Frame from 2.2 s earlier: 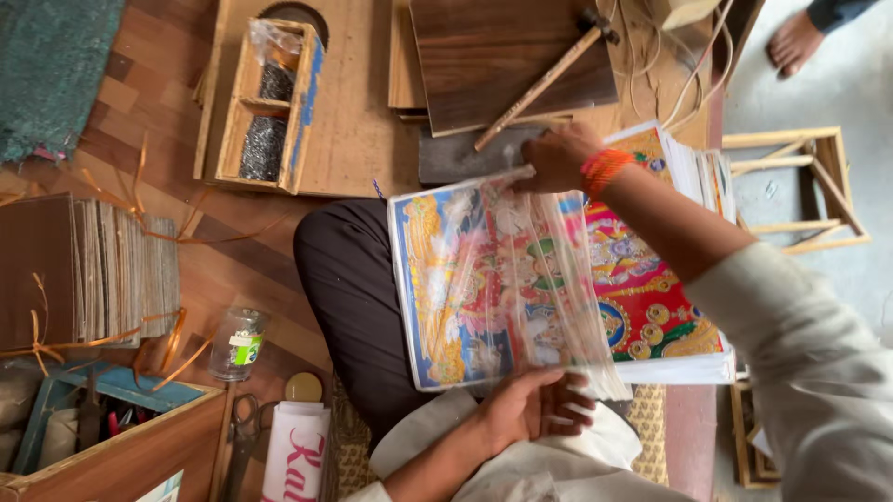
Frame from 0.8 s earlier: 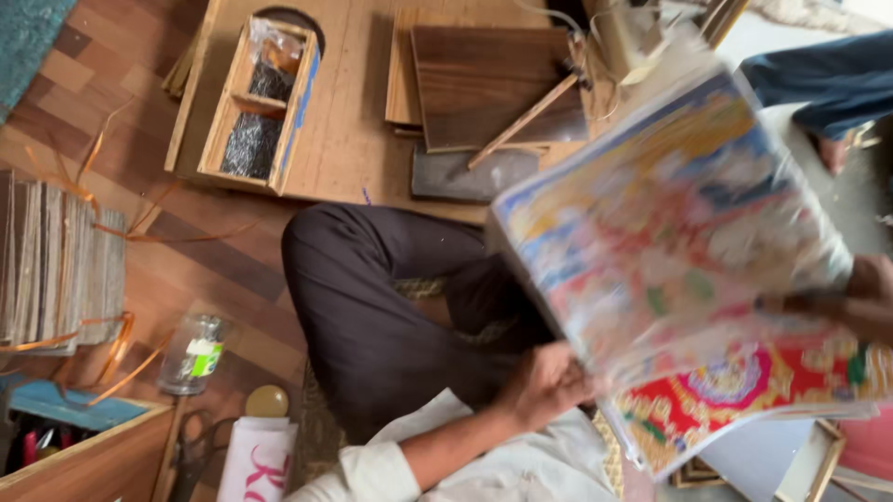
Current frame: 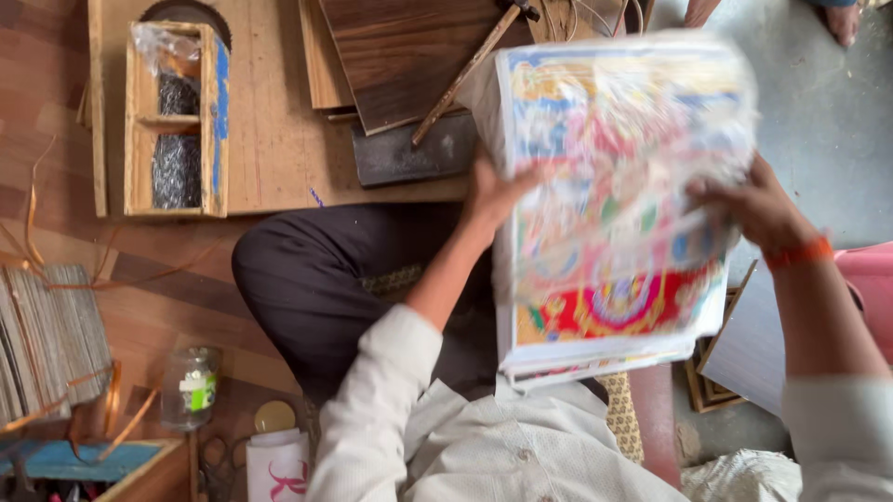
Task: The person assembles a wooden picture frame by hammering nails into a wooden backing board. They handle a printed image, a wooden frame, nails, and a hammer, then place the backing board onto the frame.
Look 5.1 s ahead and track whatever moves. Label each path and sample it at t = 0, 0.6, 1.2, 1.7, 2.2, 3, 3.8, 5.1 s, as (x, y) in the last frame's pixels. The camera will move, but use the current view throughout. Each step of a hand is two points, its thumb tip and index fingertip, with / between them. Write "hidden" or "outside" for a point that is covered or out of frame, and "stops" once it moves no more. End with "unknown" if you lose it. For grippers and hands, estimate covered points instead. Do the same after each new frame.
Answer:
stack of colorful prints in plastic wrap: (617, 209) (626, 238) (652, 264) (354, 121) outside outside hidden hidden
wooden-handled hammer: (472, 67) (472, 67) (472, 67) (472, 67) (472, 67) (472, 67) (586, 87) (504, 155)
left hand: (550, 174)/(520, 138) (542, 282)/(517, 235) (544, 335)/(528, 283) (297, 233)/(279, 187) outside (185, 170)/(174, 150) (214, 139)/(205, 128) (407, 116)/(406, 113)
right hand: (696, 185)/(695, 157) (685, 241)/(686, 208) (700, 351)/(705, 329) (452, 100)/(451, 62) outside (412, 168)/(415, 120) (602, 133)/(603, 135) (513, 206)/(522, 170)

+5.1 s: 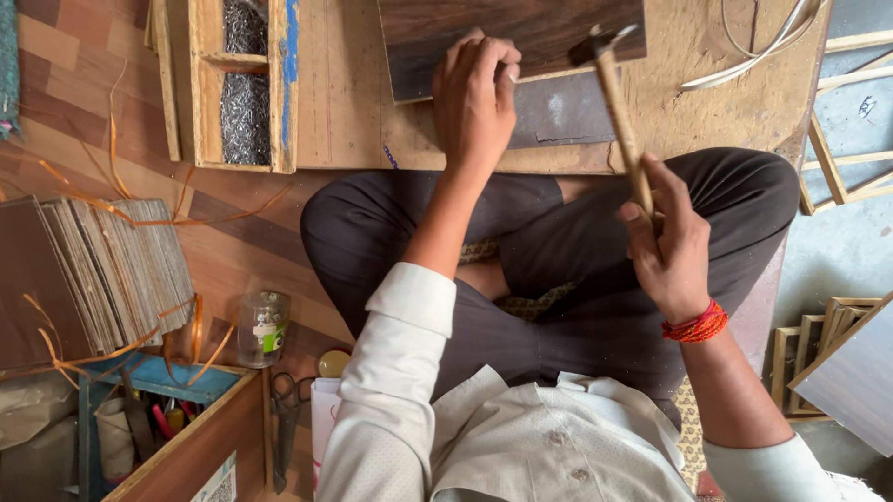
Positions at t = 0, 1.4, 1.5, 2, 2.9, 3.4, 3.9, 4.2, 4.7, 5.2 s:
wooden-handled hammer: (624, 128) (583, 115) (592, 103) (619, 111) (591, 303) stops
dark wood-grain backing board: (513, 25) (513, 25) (513, 25) (513, 25) (617, 41) (556, 30) (509, 21) (469, 33) (451, 9) (441, 15)
left hand: (507, 67)/(506, 64) (494, 77)/(488, 12) (493, 75)/(487, 12) (497, 77)/(483, 11) (673, 165)/(648, 131) (419, 81)/(416, 81) (427, 87)/(423, 76) (418, 136)/(413, 132) (519, 76)/(527, 59) (333, 66)/(327, 63)
right hand: (627, 203)/(650, 158) (613, 190)/(605, 139) (623, 187)/(615, 136) (625, 208)/(641, 166) (647, 175)/(708, 75) unknown

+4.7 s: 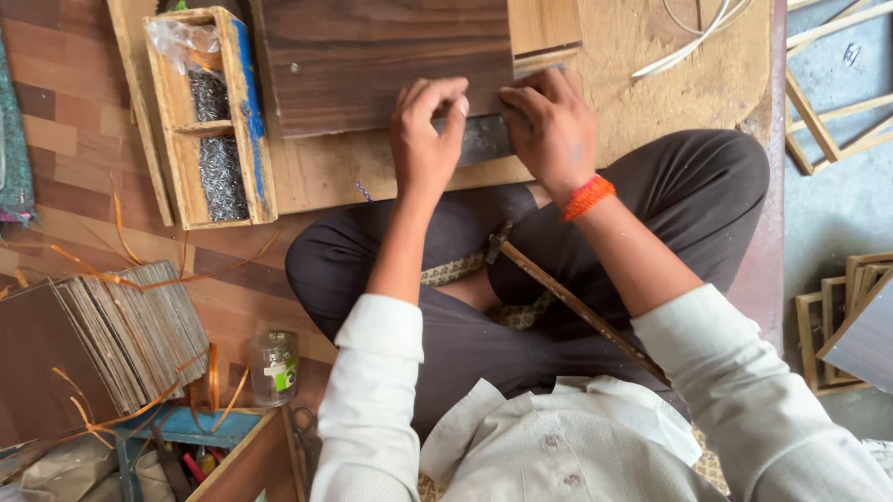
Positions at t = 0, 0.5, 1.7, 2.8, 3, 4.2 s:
wooden-handled hammer: (575, 307) (575, 307) (553, 241) (545, 142) (538, 142) (580, 141)
dark wood-grain backing board: (384, 49) (382, 52) (384, 73) (372, 84) (375, 78) (362, 98)
left hand: (458, 100)/(460, 83) (291, 118)/(285, 116) (481, 110)/(474, 104) (482, 104)/(474, 103) (481, 107)/(476, 101) (455, 114)/(456, 74)
right hand: (512, 113)/(507, 94) (509, 114)/(506, 93) (577, 300)/(572, 235) (577, 212)/(569, 161) (575, 212)/(570, 160) (579, 207)/(568, 170)

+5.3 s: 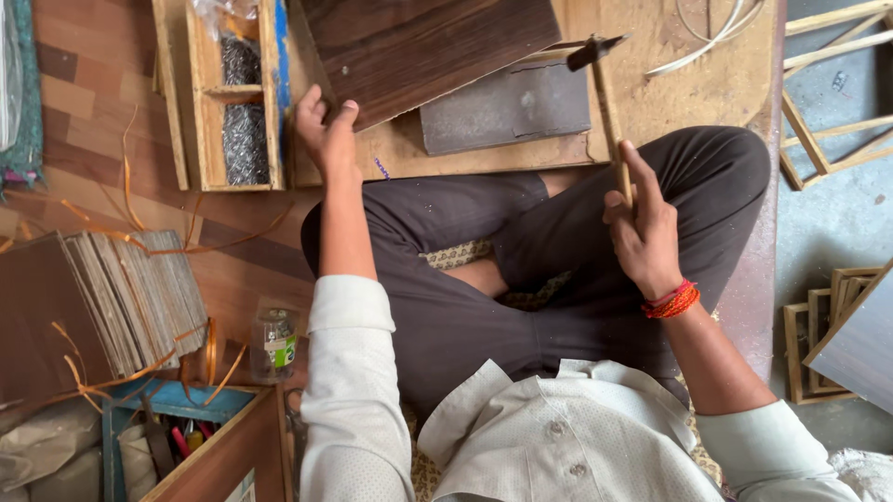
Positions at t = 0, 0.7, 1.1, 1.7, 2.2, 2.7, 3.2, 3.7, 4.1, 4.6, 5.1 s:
wooden-handled hammer: (611, 123) (618, 113) (534, 145) (559, 146) (537, 111) (536, 116) (505, 108) (493, 123) (510, 107) (516, 113) (516, 115)
dark wood-grain backing board: (426, 45) (483, 55) stops
left hand: (351, 96)/(312, 77) (373, 99)/(352, 74) (258, 144)/(257, 137) (250, 139)/(243, 139) (296, 121)/(287, 119) (444, 81)/(436, 80) (448, 90)/(441, 87) (427, 94)/(427, 69) (434, 94)/(430, 73) (453, 92)/(440, 91) (445, 78)/(442, 80)
right hand: (613, 198)/(630, 145) (614, 197)/(635, 142) (557, 209)/(558, 162) (574, 217)/(582, 164) (555, 182)/(568, 120) (569, 196)/(572, 146) (559, 195)/(548, 148) (557, 201)/(541, 160) (558, 196)/(554, 156) (559, 201)/(554, 159) (554, 196)/(549, 165)

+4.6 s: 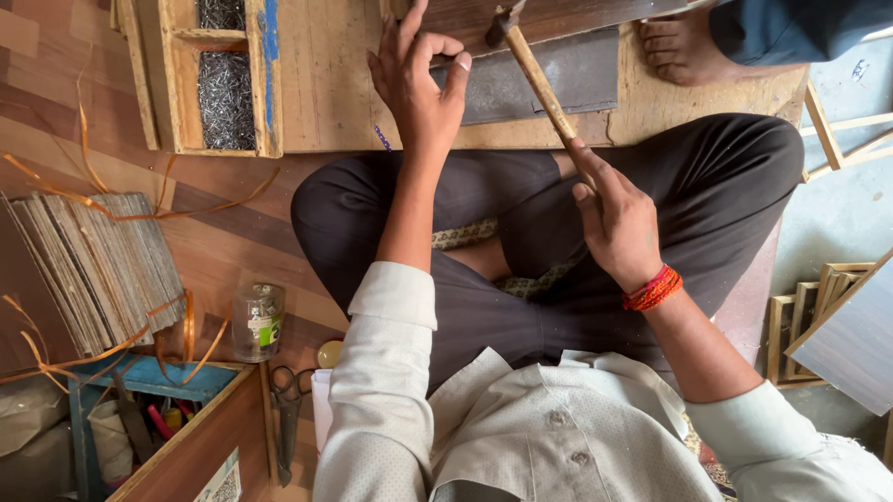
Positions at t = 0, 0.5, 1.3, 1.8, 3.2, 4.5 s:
wooden-handled hammer: (541, 86) (540, 88) (545, 96) (543, 87) (544, 91) (518, 91)
left hand: (467, 55)/(454, 53) (461, 39)/(459, 41) (487, 270)/(496, 269) (600, 184)/(628, 175) (232, 96)/(224, 80) (460, 61)/(453, 55)

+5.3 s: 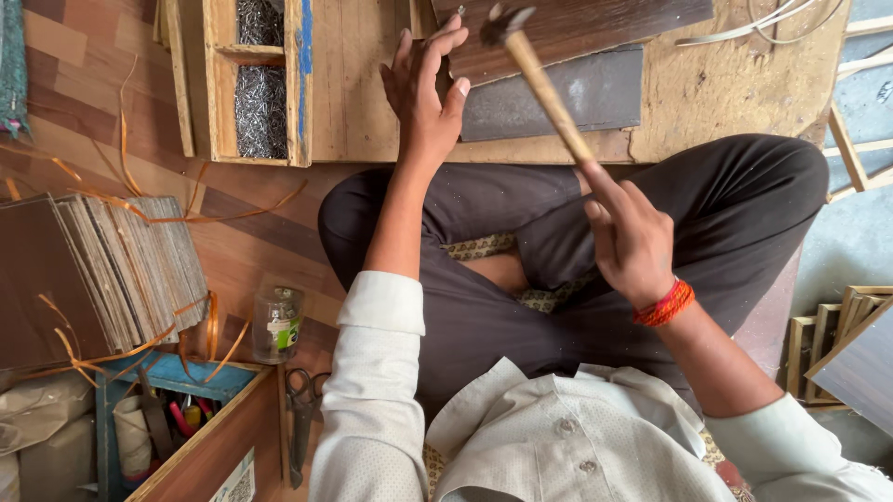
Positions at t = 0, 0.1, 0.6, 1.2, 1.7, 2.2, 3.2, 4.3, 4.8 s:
wooden-handled hammer: (550, 98) (577, 124) (545, 101) (643, 105) (619, 130) (611, 163) (605, 140) (623, 114) (571, 127)
dark wood-grain backing board: (569, 25) (568, 30) (567, 18) (515, 58) stops
left hand: (464, 82)/(460, 36) (465, 83)/(460, 36) (464, 82)/(454, 23) (293, 102)/(289, 79) (273, 117)/(272, 112) (273, 112)/(269, 111) (518, 84)/(508, 82) (494, 92)/(504, 44) (495, 93)/(504, 33)
right hand: (594, 200)/(593, 163) (594, 201)/(590, 166) (588, 200)/(580, 157) (633, 202)/(658, 152) (632, 235)/(646, 187) (632, 255)/(642, 210) (632, 233)/(645, 189) (643, 220)/(656, 185) (626, 219)/(620, 178)

